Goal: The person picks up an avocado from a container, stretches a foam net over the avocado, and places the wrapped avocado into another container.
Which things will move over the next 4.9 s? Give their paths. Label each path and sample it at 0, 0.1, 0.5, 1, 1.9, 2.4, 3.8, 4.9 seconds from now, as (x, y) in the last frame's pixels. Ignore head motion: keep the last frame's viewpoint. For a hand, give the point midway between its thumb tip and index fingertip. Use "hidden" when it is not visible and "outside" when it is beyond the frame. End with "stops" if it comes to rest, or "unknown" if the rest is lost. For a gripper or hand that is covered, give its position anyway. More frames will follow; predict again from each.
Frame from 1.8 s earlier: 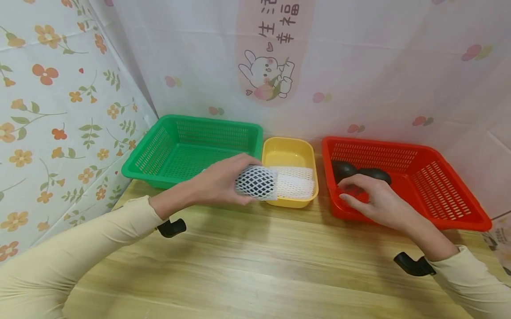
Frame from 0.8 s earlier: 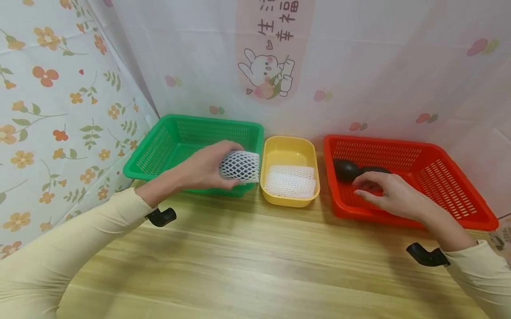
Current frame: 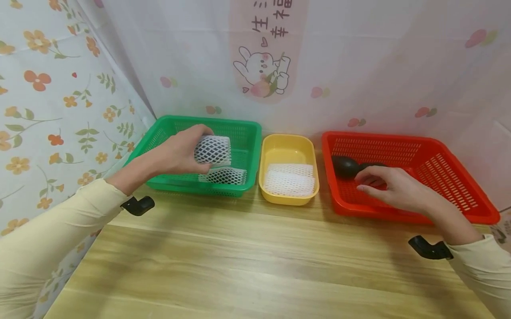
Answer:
avocado wrapped in white foam net: (209, 150) (209, 150) (214, 149) (215, 150) (189, 161) (185, 167) (175, 172) (175, 172)
left hand: (215, 152) (214, 151) (218, 150) (218, 150) (194, 161) (189, 164) (249, 159) (279, 198)
right hand: (361, 189) (360, 189) (360, 188) (360, 189) (368, 186) (381, 176) (388, 166) (379, 172)

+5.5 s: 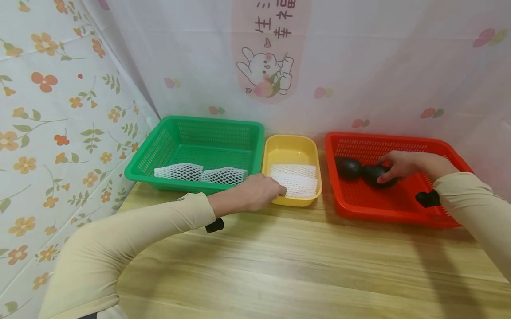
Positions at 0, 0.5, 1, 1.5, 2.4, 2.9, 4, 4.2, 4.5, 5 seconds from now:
dark avocado: (379, 175) (386, 170) (385, 161) (380, 157) (352, 162) (337, 176) (311, 223) (308, 234) (307, 242) (307, 242)
right hand: (383, 176) (388, 170) (388, 164) (380, 159) (354, 165) (340, 180) (316, 226) (313, 236) (310, 244) (309, 244)

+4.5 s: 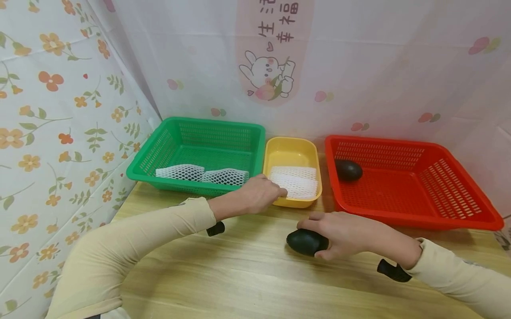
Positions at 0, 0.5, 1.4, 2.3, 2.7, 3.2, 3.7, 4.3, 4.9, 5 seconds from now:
white foam net sleeve: (295, 186) (295, 186) (295, 186) (295, 186) (295, 186) (301, 187) (300, 186) (294, 178) stops
left hand: (282, 199) (282, 199) (295, 184) (294, 183) (293, 183) (295, 185) (294, 181) (287, 166) (286, 167) (284, 169)

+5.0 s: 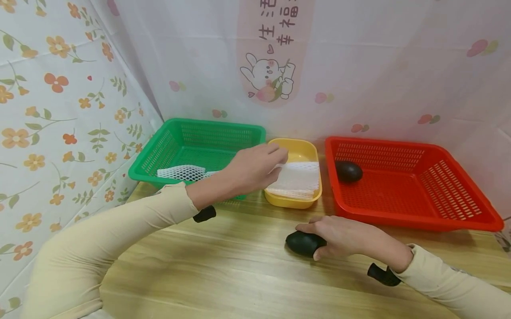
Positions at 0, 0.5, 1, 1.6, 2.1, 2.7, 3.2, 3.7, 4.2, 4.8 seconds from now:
white foam net sleeve: (293, 176) (278, 203) (260, 232) (260, 233) (245, 236) (250, 238) (252, 236) (258, 234) (256, 239) (255, 239)
left hand: (284, 169) (271, 191) (267, 222) (273, 227) (271, 227) (272, 231) (272, 228) (273, 226) (274, 235) (270, 236)

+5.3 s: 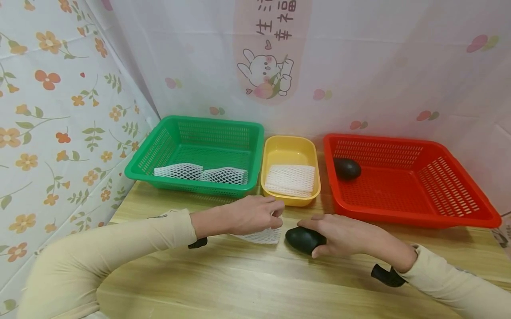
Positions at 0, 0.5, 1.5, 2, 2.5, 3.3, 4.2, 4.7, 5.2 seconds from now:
dark avocado: (306, 240) (302, 233) (298, 227) (297, 226) (296, 224) (294, 225) (291, 225) (287, 224) (285, 225)
white foam net sleeve: (256, 234) (258, 233) (262, 233) (263, 233) (267, 232) (269, 233) (271, 229) stops
left hand: (274, 228) (277, 226) (282, 224) (283, 224) (288, 223) (289, 226) (291, 227) stops
right hand: (308, 244) (303, 235) (301, 230) (299, 229) stops

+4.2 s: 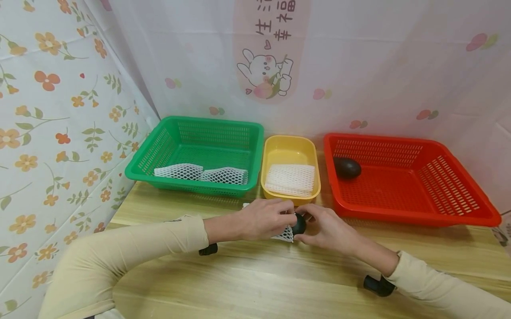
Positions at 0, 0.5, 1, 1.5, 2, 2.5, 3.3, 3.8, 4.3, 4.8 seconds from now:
dark avocado: (291, 224) (287, 223) (285, 225) (283, 226) (280, 228) (278, 228) (276, 229) (277, 229) (273, 224) (270, 221)

